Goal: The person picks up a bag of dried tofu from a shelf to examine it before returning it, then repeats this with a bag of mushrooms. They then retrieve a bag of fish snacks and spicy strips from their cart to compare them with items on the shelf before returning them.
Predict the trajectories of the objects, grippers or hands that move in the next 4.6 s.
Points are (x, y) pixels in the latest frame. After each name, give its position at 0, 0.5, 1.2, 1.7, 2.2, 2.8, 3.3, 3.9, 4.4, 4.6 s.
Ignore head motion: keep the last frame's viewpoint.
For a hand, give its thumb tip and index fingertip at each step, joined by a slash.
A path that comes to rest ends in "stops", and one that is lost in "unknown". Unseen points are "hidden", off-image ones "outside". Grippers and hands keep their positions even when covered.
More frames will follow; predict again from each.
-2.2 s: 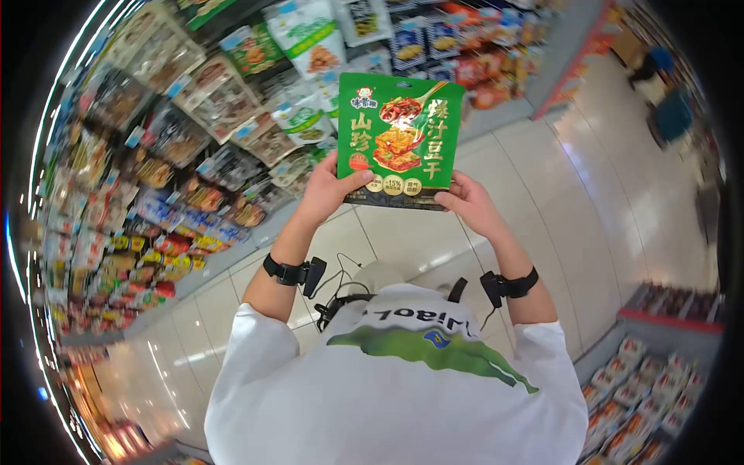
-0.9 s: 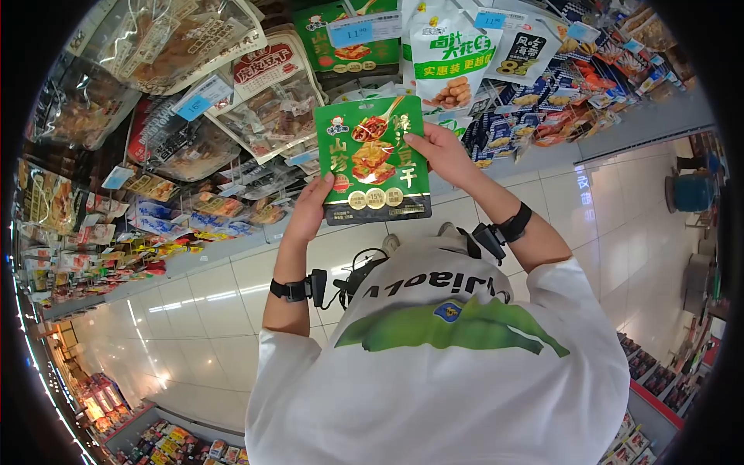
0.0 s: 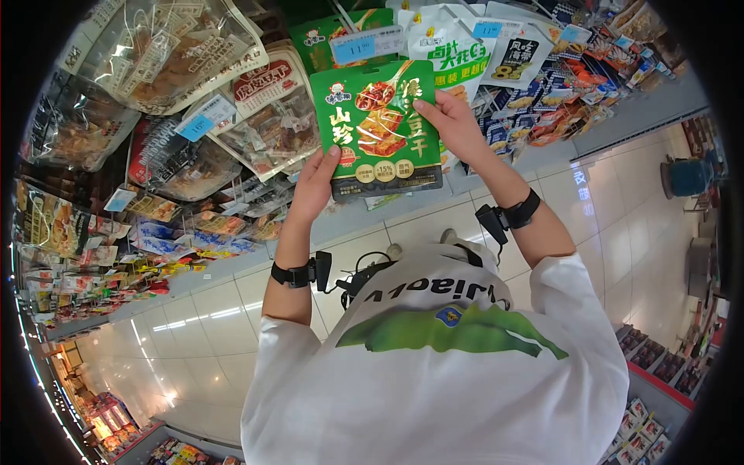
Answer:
green dried tofu bag: (378, 130) (378, 129) (372, 107) (356, 78) (349, 68) (350, 59) hidden hidden hidden hidden
left hand: (334, 147)/(349, 145) (336, 149)/(346, 150) (332, 131)/(343, 130) (326, 101)/(331, 109) (319, 107)/(321, 93) (389, 92)/(378, 62) (504, 267)/(509, 261) (507, 446)/(513, 441) outside outside
right hand: (417, 104)/(410, 105) (422, 105)/(419, 102) (412, 86)/(406, 86) (394, 58)/(396, 57) (384, 90)/(389, 93) (497, 299)/(487, 294) (453, 452)/(453, 442) outside outside outside

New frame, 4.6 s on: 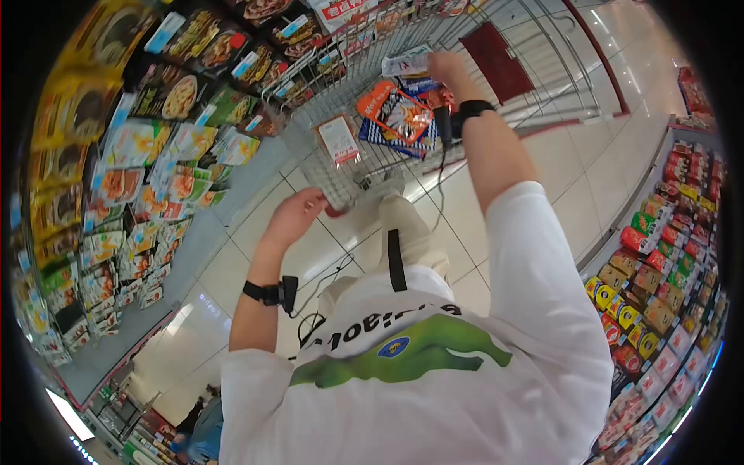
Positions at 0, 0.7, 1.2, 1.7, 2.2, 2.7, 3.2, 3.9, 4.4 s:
orange fish snack bag: (395, 112) (395, 112) (359, 115) (342, 109) (336, 102) (286, 99) (160, 225) (96, 289) (99, 335)
clear bag of spicy strips: (338, 141) (338, 141) (338, 141) (339, 148) (337, 135) (273, 163) (185, 251) (94, 347) (121, 392)
left hand: (322, 207)/(319, 197) (319, 171)/(325, 168) (298, 158)/(303, 155) (292, 148)/(297, 146) (274, 153)/(280, 146) (229, 138)/(212, 99) (189, 243)/(165, 235) (107, 359)/(104, 351) (130, 405)/(129, 400)
right hand: (429, 62)/(429, 59) (413, 135)/(405, 127) (366, 119)/(391, 120) (337, 124)/(363, 125) (340, 109)/(341, 109) (298, 108)/(297, 108) (179, 203)/(178, 211) (112, 297)/(106, 276) (105, 326)/(98, 316)

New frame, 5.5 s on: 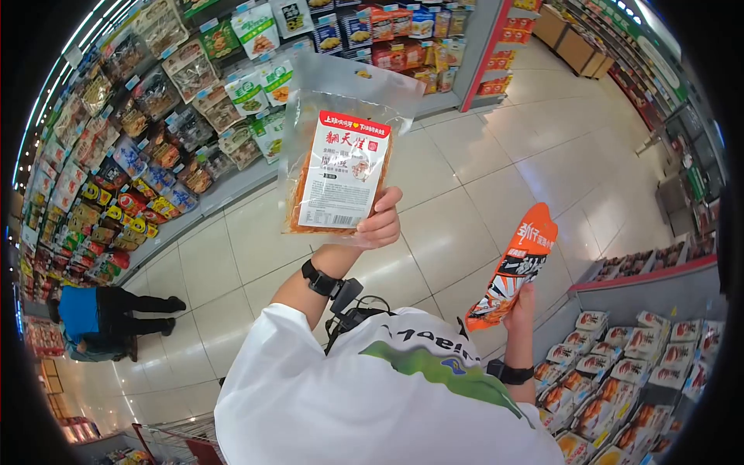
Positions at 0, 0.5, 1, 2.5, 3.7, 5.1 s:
orange fish snack bag: (515, 270) (471, 179) (393, 102) (115, 223) (74, 330) (67, 385)
clear bag of spicy strips: (345, 153) (303, 125) (296, 111) (125, 250) (75, 344) (79, 407)
left hand: (358, 176)/(374, 207) (323, 139)/(334, 162) (308, 121)/(338, 135) (127, 264)/(132, 262) (79, 350)/(79, 349) (80, 409)/(81, 409)
right hand: (527, 282)/(513, 271) (483, 179)/(466, 183) (403, 96)/(392, 113) (118, 218)/(117, 232) (73, 329)/(76, 336) (65, 382)/(66, 382)

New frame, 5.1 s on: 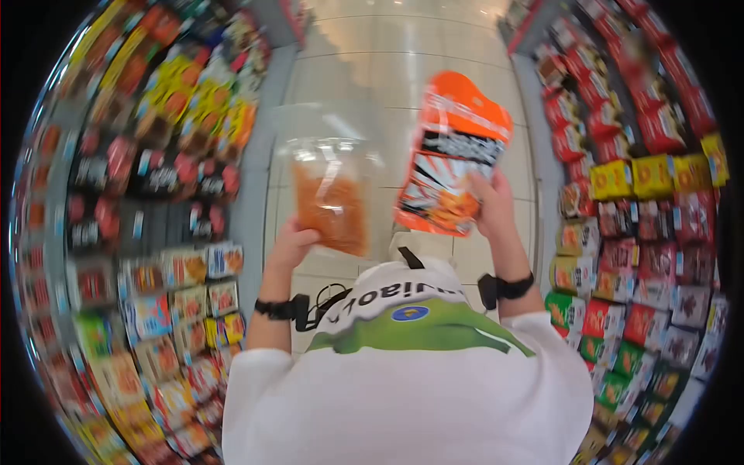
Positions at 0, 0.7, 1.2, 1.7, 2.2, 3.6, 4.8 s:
orange fish snack bag: (453, 157) (444, 8) (490, 15) outside outside (556, 24) (560, 25)
clear bag of spicy strips: (329, 186) outside outside outside outside (563, 24) (575, 27)
left hand: (318, 238)/(323, 210) (323, 15)/(336, 14) outside outside outside (558, 24)/(558, 27) (570, 29)/(569, 31)
right hand: (471, 181)/(469, 165) (446, 15)/(453, 13) (493, 19)/(496, 20) outside outside (558, 25)/(558, 25) (561, 25)/(562, 25)

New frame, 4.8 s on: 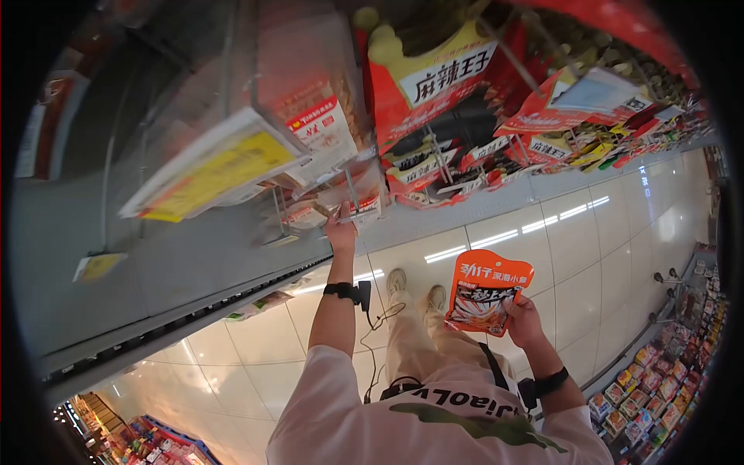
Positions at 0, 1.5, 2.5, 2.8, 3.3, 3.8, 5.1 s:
orange fish snack bag: (486, 293) (693, 352) (695, 286) (692, 296) (700, 294) (709, 279) (718, 236)
clear bag of spicy strips: (360, 200) (622, 451) hidden hidden hidden hidden hidden
left hand: (346, 204)/(351, 204) (667, 383)/(667, 372) (689, 294)/(687, 289) (687, 298)/(686, 295) (700, 294)/(699, 292) (708, 266)/(708, 269) (716, 231)/(715, 230)
right hand: (506, 300)/(499, 294) (636, 409)/(635, 403) (672, 345)/(670, 341) (680, 325)/(678, 320) (702, 298)/(702, 296) (709, 290)/(709, 289) (721, 240)/(718, 237)

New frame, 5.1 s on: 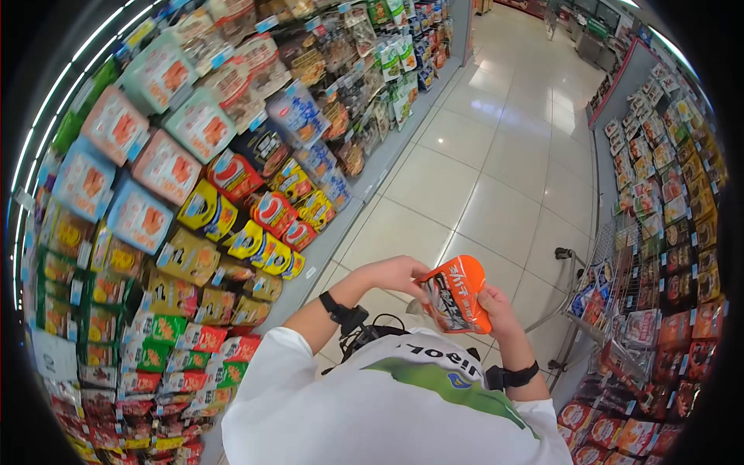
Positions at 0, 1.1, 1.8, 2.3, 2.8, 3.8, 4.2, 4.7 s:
orange fish snack bag: (456, 296) (509, 85) (503, 44) (516, 35) (519, 32) (481, 7) (467, 2) (462, 4)
left hand: (422, 301)/(433, 285) (507, 83)/(505, 82) (504, 42)/(502, 43) (515, 35)/(513, 36) (516, 31)/(514, 32) (480, 10)/(479, 11) (471, 4)/(470, 5) (471, 6)/(469, 7)
right hand: (482, 291)/(465, 289) (520, 84)/(521, 83) (509, 44)/(507, 45) (519, 34)/(517, 36) (518, 29)/(517, 31) (487, 1)/(481, 2) (479, 4)/(476, 6) (474, 6)/(475, 7)

